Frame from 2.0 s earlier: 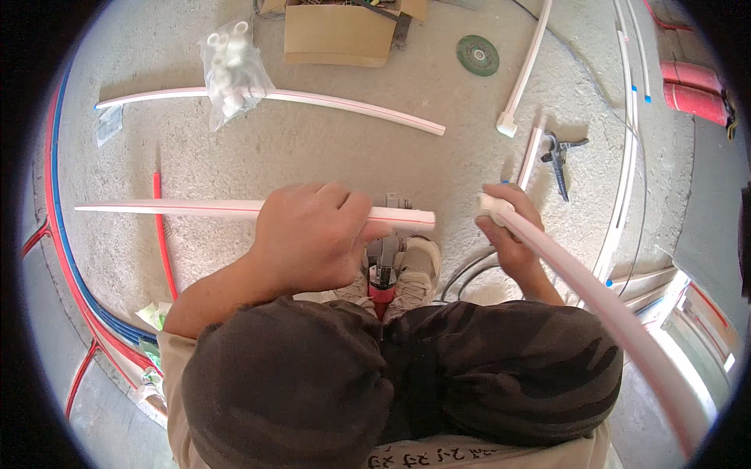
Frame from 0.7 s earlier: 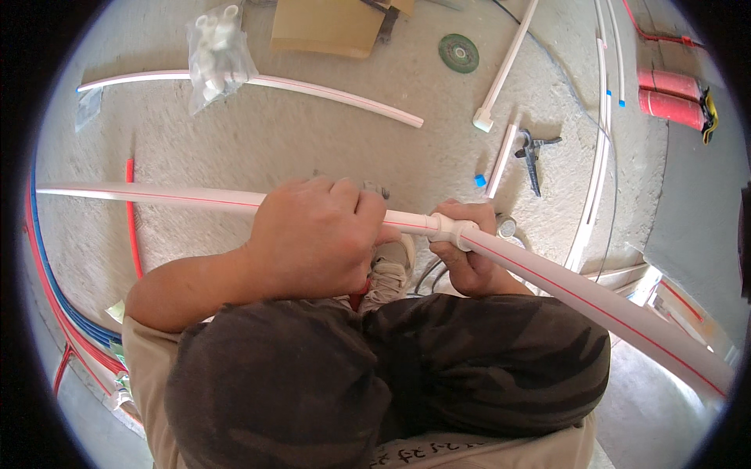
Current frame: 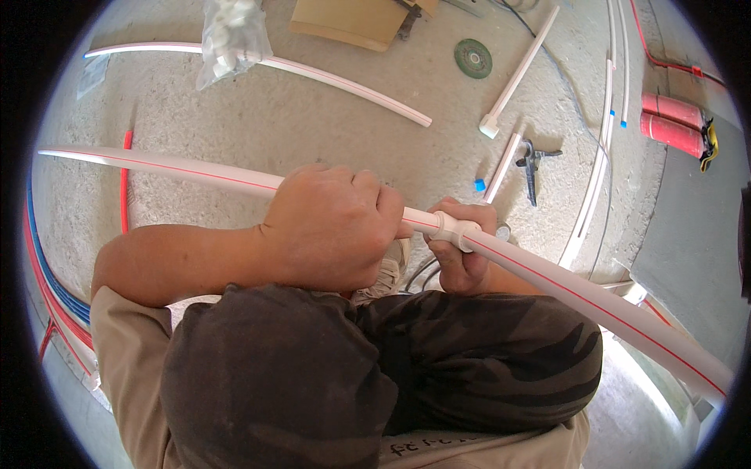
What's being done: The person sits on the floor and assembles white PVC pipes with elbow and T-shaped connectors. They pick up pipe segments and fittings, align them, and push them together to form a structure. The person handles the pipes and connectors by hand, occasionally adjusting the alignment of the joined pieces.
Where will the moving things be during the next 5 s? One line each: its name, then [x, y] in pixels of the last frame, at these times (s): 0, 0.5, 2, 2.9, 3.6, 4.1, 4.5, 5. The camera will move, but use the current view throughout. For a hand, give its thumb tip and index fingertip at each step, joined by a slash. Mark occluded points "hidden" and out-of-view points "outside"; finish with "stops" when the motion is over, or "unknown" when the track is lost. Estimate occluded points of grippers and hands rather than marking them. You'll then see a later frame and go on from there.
long white pipe with red stripe: [241, 181] [239, 178] [278, 191] hidden hidden [711, 148] [720, 187] [697, 189]
short white pipe with elbow: [593, 303] [596, 294] [593, 334] [698, 118] [609, 350] [458, 294] [577, 350] [410, 132]
right hand: [431, 236]/[447, 211] [432, 238]/[449, 210] [469, 260]/[481, 202] [489, 138]/[518, 96] [523, 312]/[521, 291] [499, 244]/[485, 232] [421, 265]/[416, 249] [470, 225]/[457, 204]

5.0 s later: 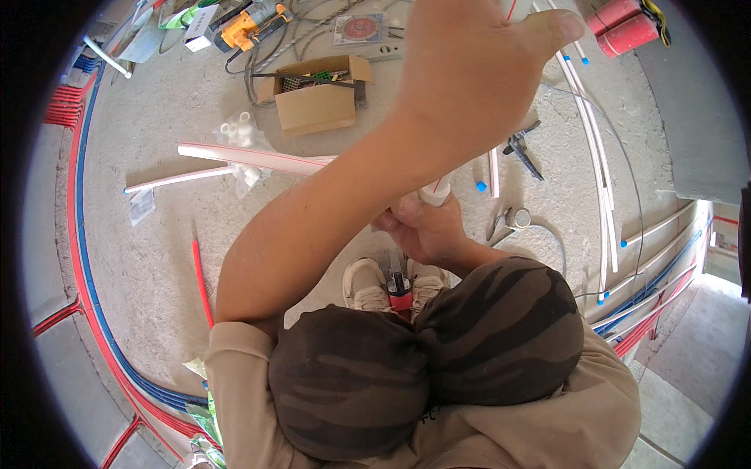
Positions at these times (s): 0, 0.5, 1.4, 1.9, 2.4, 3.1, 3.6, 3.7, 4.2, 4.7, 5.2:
long white pipe with red stripe: [487, 59] [508, 35] [381, 42] [262, 156] [234, 200] [274, 149] [196, 175] [208, 181] [248, 131] [257, 123] [257, 123]
short white pipe with elbow: [293, 164] [303, 167] [388, 110] [458, 74] [454, 60] [469, 61] [386, 78] [365, 84] [382, 88] [380, 57] [380, 57]
long white pipe with red stripe: [223, 171] [223, 171] [223, 171] [223, 171] [223, 171] [223, 171] [223, 171] [223, 171] [265, 148] [251, 192] [249, 200]
small blue pipe end cap: [124, 190] [124, 190] [124, 190] [124, 190] [124, 190] [124, 190] [124, 190] [124, 190] [124, 190] [116, 253] [132, 280]
left hand: [585, 26]/[555, 12] [580, 28]/[561, 13] [542, 48]/[482, 108] [214, 85]/[289, 169] [200, 194]/[274, 209] [285, 173]/[300, 181] [239, 152]/[251, 171] [242, 158]/[250, 173] [294, 128]/[294, 133] [314, 200]/[319, 197] [261, 180]/[251, 163]
right hand: [399, 197]/[392, 191] [387, 212]/[385, 206] [365, 223]/[375, 205] [379, 191]/[392, 181] [389, 195]/[433, 111] [393, 160]/[415, 113] [395, 149]/[409, 128] [407, 153]/[417, 133] [404, 179]/[401, 167] [399, 173]/[401, 171] [390, 174]/[384, 161]

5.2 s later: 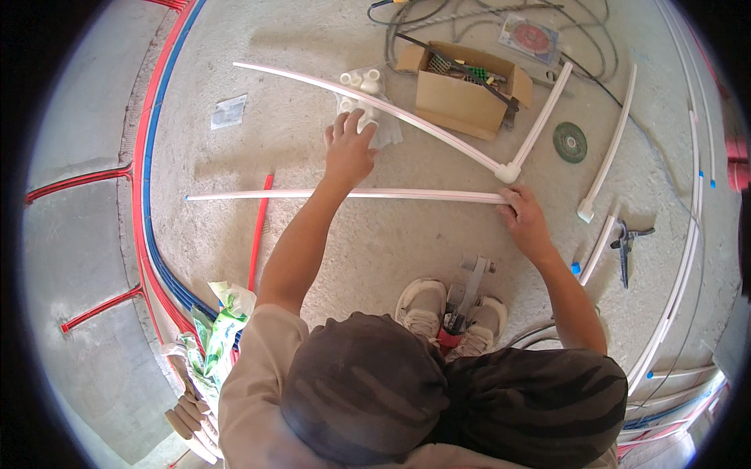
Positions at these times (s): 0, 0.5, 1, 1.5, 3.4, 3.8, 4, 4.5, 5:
long white pipe with red stripe: [352, 192] [372, 173] [344, 175] [344, 175] [344, 175] [344, 175] [344, 175] [330, 178] [344, 188]
clear plastic bag of white fittings: [363, 103] [371, 111] [390, 117] [383, 118] [385, 119] [384, 122] [385, 124] [382, 129] [392, 135]
small blue pipe end cap: [187, 198] [196, 181] [200, 174] [200, 174] [200, 174] [200, 174] [200, 174] [195, 179] [189, 187]
left hand: [367, 148]/[364, 126] [371, 139]/[369, 129] [383, 148]/[394, 128] [391, 152]/[396, 133] [388, 152]/[389, 141] [383, 153]/[379, 146] [382, 150]/[376, 147] [395, 210]/[408, 187] [374, 197]/[380, 189]
right hand: [502, 210]/[503, 193] [493, 206]/[491, 195] [429, 174]/[424, 169] [417, 154]/[425, 150] [419, 146]/[417, 131] [423, 144]/[425, 137] [418, 156]/[422, 152] [413, 170]/[416, 155] [494, 181]/[482, 155]

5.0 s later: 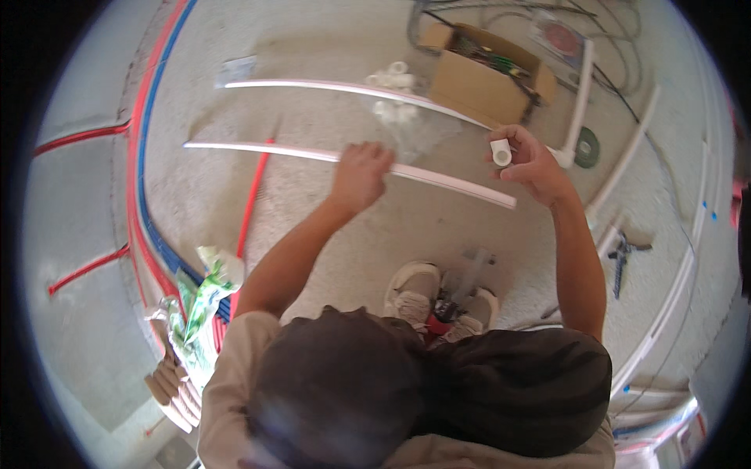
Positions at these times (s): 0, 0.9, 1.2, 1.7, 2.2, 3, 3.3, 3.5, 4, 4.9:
long white pipe with red stripe: [352, 159] [298, 262] [303, 314] [409, 247] [396, 184] [370, 169] [356, 163] [355, 164] [354, 164] [388, 193]
short white pipe with elbow: [630, 152] [630, 152] [630, 152] [630, 152] [630, 152] [630, 152] [630, 152] [630, 152] [625, 158] [667, 277]
white elbow fitting: [501, 152] [484, 462] [478, 451] [534, 320] [543, 284] [562, 235] [527, 196] [502, 174] [497, 167] [497, 167]
left hand: [379, 173]/[386, 164] [328, 208]/[325, 210] [345, 232]/[330, 237] [449, 233]/[450, 225] [437, 213]/[423, 195] [436, 205]/[425, 192] [434, 205]/[423, 192] [433, 206]/[423, 194] [428, 205]/[420, 192] [442, 220]/[432, 202]
right hand: [507, 173]/[497, 145] [509, 448]/[470, 397] [498, 442]/[476, 415] [479, 260]/[482, 235] [541, 267]/[540, 269] [557, 223]/[553, 216] [518, 200]/[528, 186] [494, 180]/[504, 162] [575, 205]/[596, 207] [573, 272]/[580, 250]

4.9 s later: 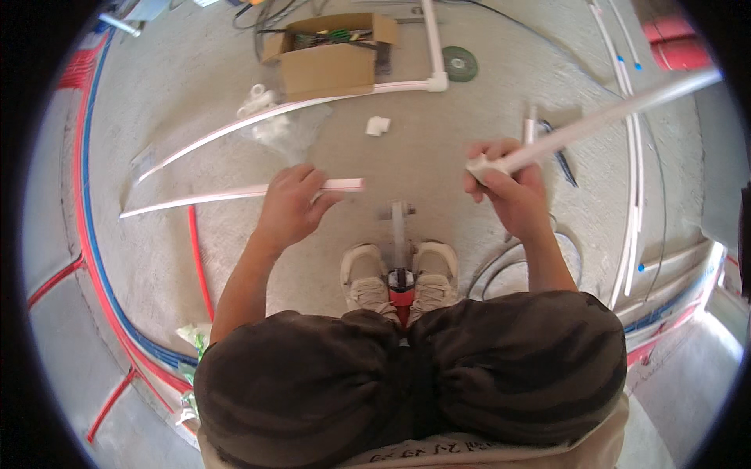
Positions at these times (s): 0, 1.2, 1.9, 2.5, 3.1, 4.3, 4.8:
long white pipe with red stripe: [241, 192] [217, 209] [220, 190] [226, 142] [122, 90] [414, 107] [403, 141]
short white pipe with elbow: [593, 122] [563, 181] [515, 55] [529, 96] stops
small blue pipe end cap: hidden hidden [88, 257] [39, 240] [273, 137] [520, 176] [520, 176]
left hand: [340, 197]/[323, 186] [326, 216]/[294, 204] [288, 175]/[288, 176] [368, 136]/[362, 138] [163, 59]/[171, 104] [214, 188]/[206, 204] [186, 219]/[177, 237]
right hand: [488, 176]/[484, 151] [455, 211]/[454, 188] [485, 165]/[484, 167] [457, 148]/[453, 127] [478, 121]/[480, 86] [541, 106]/[548, 97] [579, 123]/[587, 107]

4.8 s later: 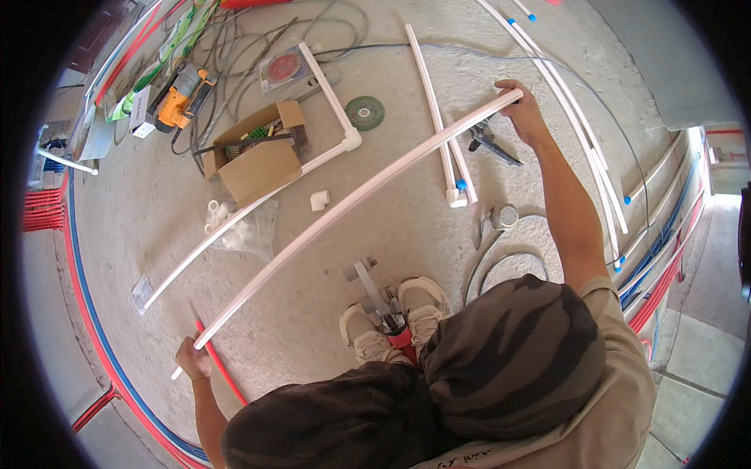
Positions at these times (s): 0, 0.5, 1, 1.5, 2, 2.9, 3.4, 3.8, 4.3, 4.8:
long white pipe with red stripe: [343, 205] [331, 220] [317, 215] [126, 310] [201, 301] [196, 344] [201, 356] [213, 320] [230, 312] [223, 315]
short white pipe with elbow: [435, 115] [435, 115] [435, 115] [435, 115] [435, 115] [430, 106] [429, 105] [437, 104] [438, 117] [521, 207]
left hand: [196, 333]/[194, 349] [184, 331]/[182, 349] [181, 320]/[177, 337] [101, 286]/[128, 310] [220, 265]/[234, 285] [264, 344]/[222, 321] [257, 352]/[212, 331] [281, 313]/[251, 299] [305, 284]/[293, 288] [300, 285]/[285, 282]
right hand: [495, 107]/[495, 87] [499, 121]/[494, 112] [516, 116]/[503, 98] [449, 117]/[443, 106] [316, 269]/[295, 254] [454, 180]/[466, 163] [448, 181]/[463, 167] [462, 180]/[471, 171] [471, 171]/[459, 178] [442, 202]/[432, 177]

